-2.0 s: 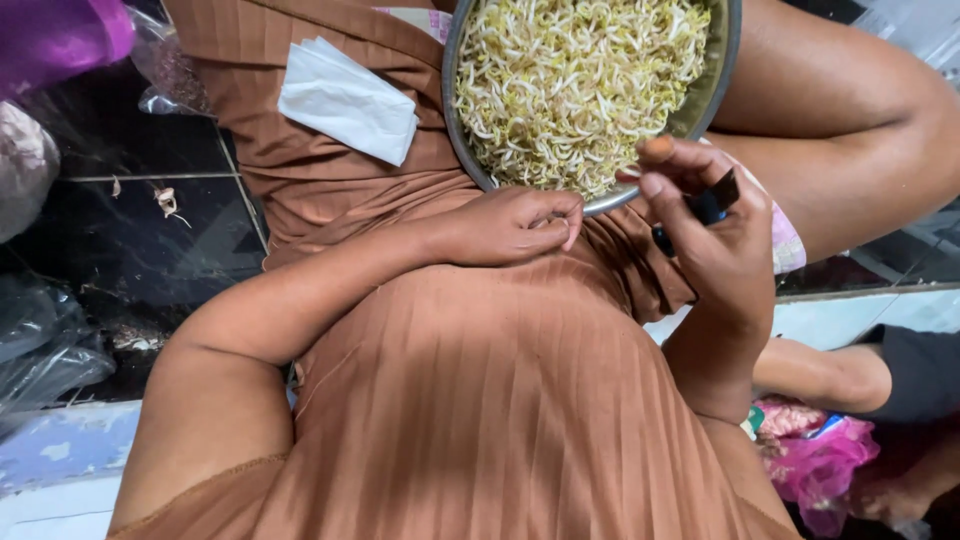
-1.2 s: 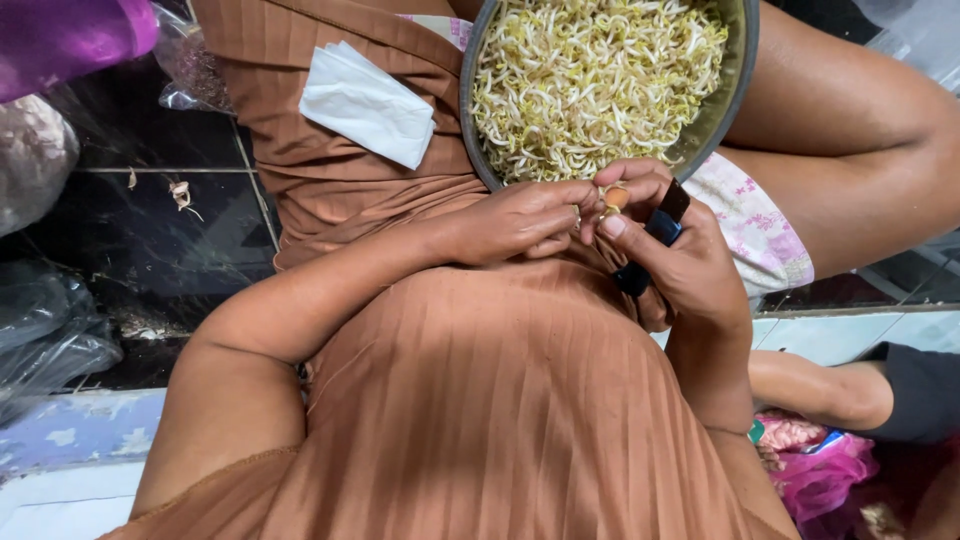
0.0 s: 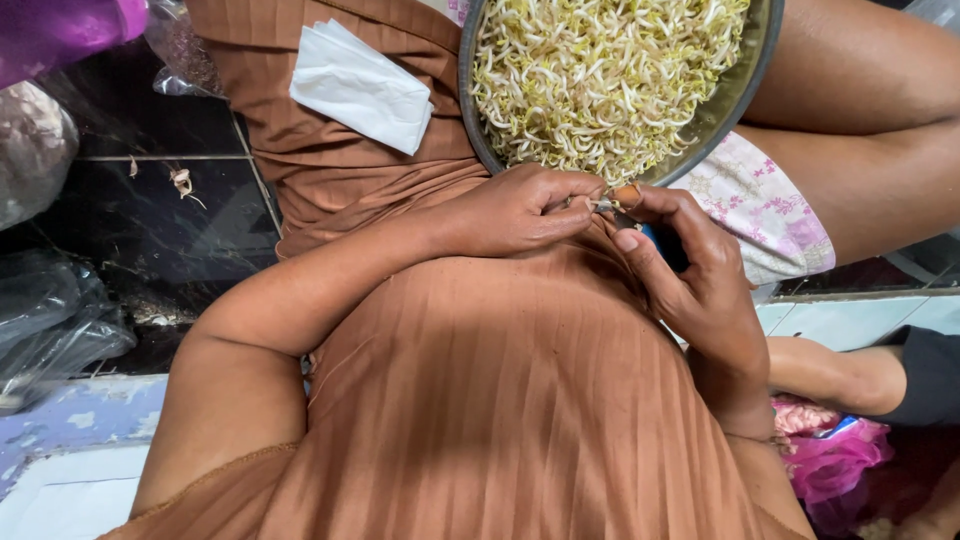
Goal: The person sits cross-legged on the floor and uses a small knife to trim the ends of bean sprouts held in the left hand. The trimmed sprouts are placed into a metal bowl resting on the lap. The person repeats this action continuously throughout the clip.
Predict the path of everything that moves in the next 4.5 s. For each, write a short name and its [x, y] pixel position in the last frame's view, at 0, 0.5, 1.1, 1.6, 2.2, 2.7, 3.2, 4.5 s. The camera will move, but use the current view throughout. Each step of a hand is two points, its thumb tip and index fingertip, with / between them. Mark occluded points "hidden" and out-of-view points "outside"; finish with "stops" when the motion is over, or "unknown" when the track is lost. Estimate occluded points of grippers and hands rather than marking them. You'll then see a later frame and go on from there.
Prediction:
blue utility knife: [645, 228] [641, 230] [646, 227] [688, 246] [910, 40] [678, 97] [722, 208] [712, 285]
bean sprout: hidden hidden hidden hidden hidden [628, 83] [675, 160] [597, 236]
left hand: [595, 213]/[594, 223] [589, 222]/[591, 230] [589, 226]/[593, 234] [589, 230]/[561, 240] [573, 228]/[553, 260] [574, 222]/[562, 250] [584, 229]/[589, 244] [600, 223]/[607, 238]
right hand: [620, 231]/[622, 191] [619, 228]/[618, 190] [623, 225]/[630, 191] [630, 227]/[636, 179] outside [630, 90]/[631, 67] [670, 166]/[675, 141] [650, 250]/[660, 230]

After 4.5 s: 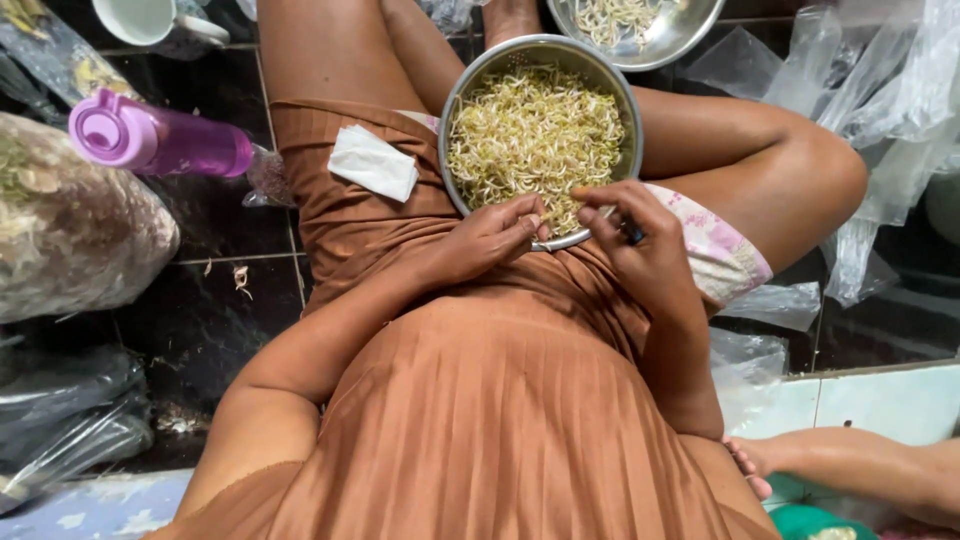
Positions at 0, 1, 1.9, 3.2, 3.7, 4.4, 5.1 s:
blue utility knife: [627, 228] [594, 240] [613, 237] [624, 228] [618, 213] [600, 183] [587, 163]
green basket with bagged garlic: [822, 526] [822, 526] [822, 526] [822, 526] [822, 526] [842, 482] [856, 451]
left hand: [541, 211]/[552, 228] [546, 224]/[568, 211] [548, 234]/[560, 224] [531, 229]/[547, 223] [544, 238]/[554, 215] [553, 254]/[545, 258] [549, 259]/[548, 260]
right hand: [575, 211]/[573, 189] [567, 232]/[572, 199] [589, 217]/[588, 185] [562, 218]/[564, 210] [571, 215]/[567, 207] [641, 98]/[624, 99] [767, 319]/[806, 312]

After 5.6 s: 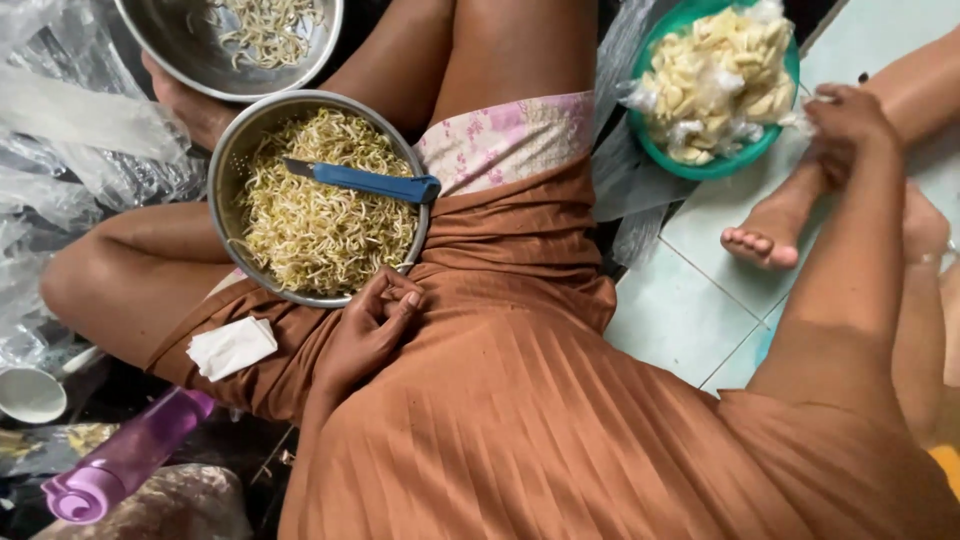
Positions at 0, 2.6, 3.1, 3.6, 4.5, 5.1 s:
blue utility knife: [363, 180] [363, 180] [363, 180] [363, 180] [344, 164] [328, 196]
grey bowl of green vegetables: hidden [933, 221] [922, 233] [897, 260] stops
left hand: [419, 295]/[416, 304] [422, 271]/[419, 279] [430, 277]/[426, 283] [415, 295]/[415, 302] [377, 312]/[377, 315] [371, 301]/[370, 302]
right hand: [811, 103]/[821, 94] [954, 223]/[943, 212] unknown

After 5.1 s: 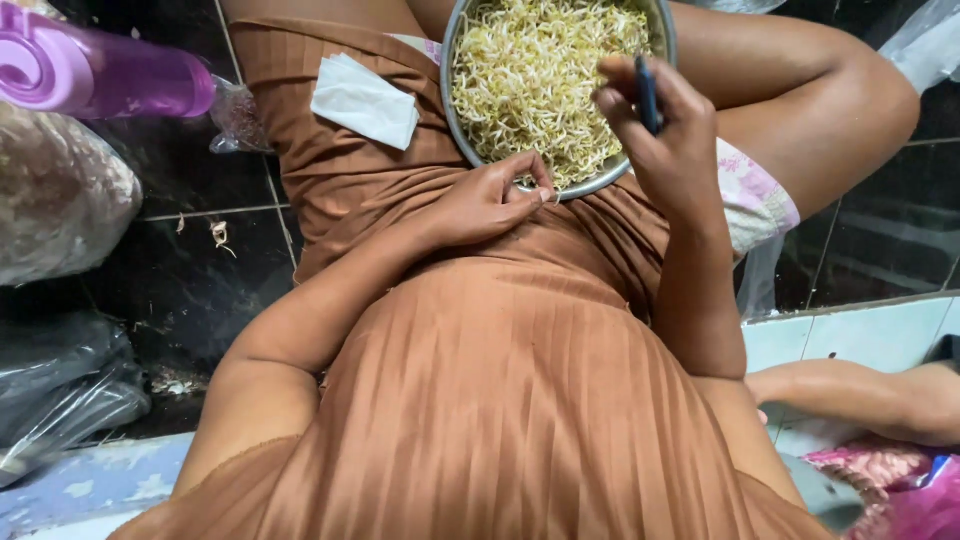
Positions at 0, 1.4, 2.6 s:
blue utility knife: [648, 94] [591, 206] [812, 264]
left hand: [551, 196]/[544, 196] [545, 171]/[553, 178] [563, 180]/[556, 194]
right hand: [601, 97]/[600, 70] [594, 213]/[582, 177] [839, 169]/[825, 194]

